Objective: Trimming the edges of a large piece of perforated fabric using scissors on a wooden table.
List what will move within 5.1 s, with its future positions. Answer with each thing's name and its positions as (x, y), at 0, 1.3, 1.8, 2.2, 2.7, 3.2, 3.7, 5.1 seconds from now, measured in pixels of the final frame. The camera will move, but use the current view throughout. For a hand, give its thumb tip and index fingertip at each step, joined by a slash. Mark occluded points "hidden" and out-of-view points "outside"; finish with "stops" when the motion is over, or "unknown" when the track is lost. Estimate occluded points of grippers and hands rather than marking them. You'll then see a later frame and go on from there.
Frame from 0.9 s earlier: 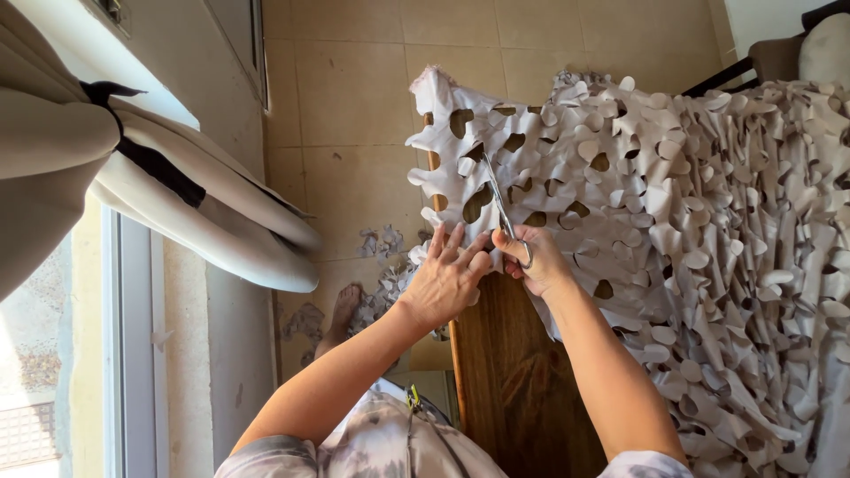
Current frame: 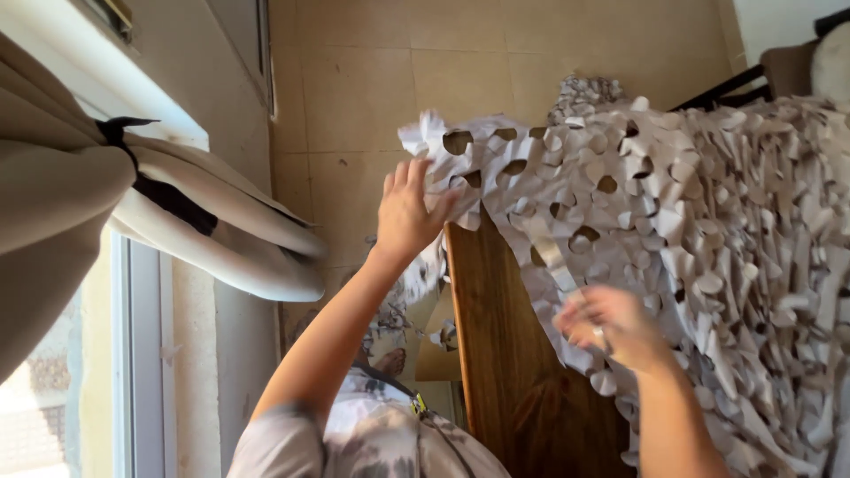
metal scissors: (574, 295) (502, 246) (495, 235) (489, 208) (482, 194) (477, 182) (480, 176) (510, 250)
large perforated pale fabric: (691, 259) (655, 249) (656, 242) (666, 244) (665, 239) (661, 231) (668, 225) (673, 251)
left hand: (468, 207)/(443, 171) (470, 200)/(464, 202) (465, 198)/(460, 199) (465, 185)/(450, 170) (454, 173)/(456, 171) (447, 169)/(451, 169) (445, 182)/(453, 183) (453, 150)/(442, 155)
right hand: (556, 307)/(572, 311) (503, 272)/(496, 287) (483, 264)/(493, 274) (488, 227)/(486, 248) (476, 225)/(488, 237) (481, 204)/(489, 227) (495, 187)/(492, 218) (513, 278)/(504, 290)

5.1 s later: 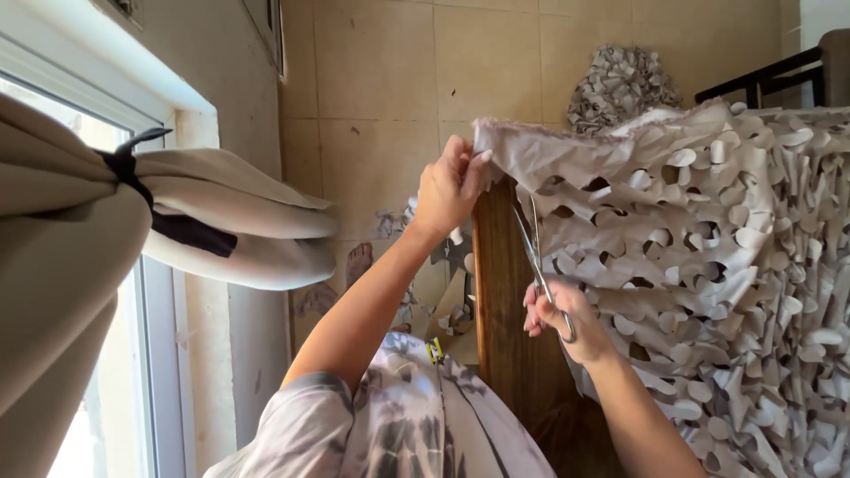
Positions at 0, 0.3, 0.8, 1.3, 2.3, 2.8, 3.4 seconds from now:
metal scissors: (538, 266) (538, 233) (531, 195) (528, 191) (519, 169) outside outside
large perforated pale fabric: (704, 272) (714, 269) (717, 266) (722, 266) (715, 266) (666, 356) (666, 356)
narrow pale fabric strip: (475, 186) (487, 182) (487, 169) (480, 180) (480, 189) hidden hidden
left hand: (488, 157)/(476, 160) (503, 128)/(486, 131) (506, 140)/(481, 120) (501, 154)/(483, 143) (477, 188)/(465, 190) (405, 357)/(412, 353) outside
right hand: (540, 300)/(526, 304) (539, 253)/(522, 269) (523, 205)/(515, 233) (511, 210)/(517, 233) (503, 185)/(513, 206) outside outside

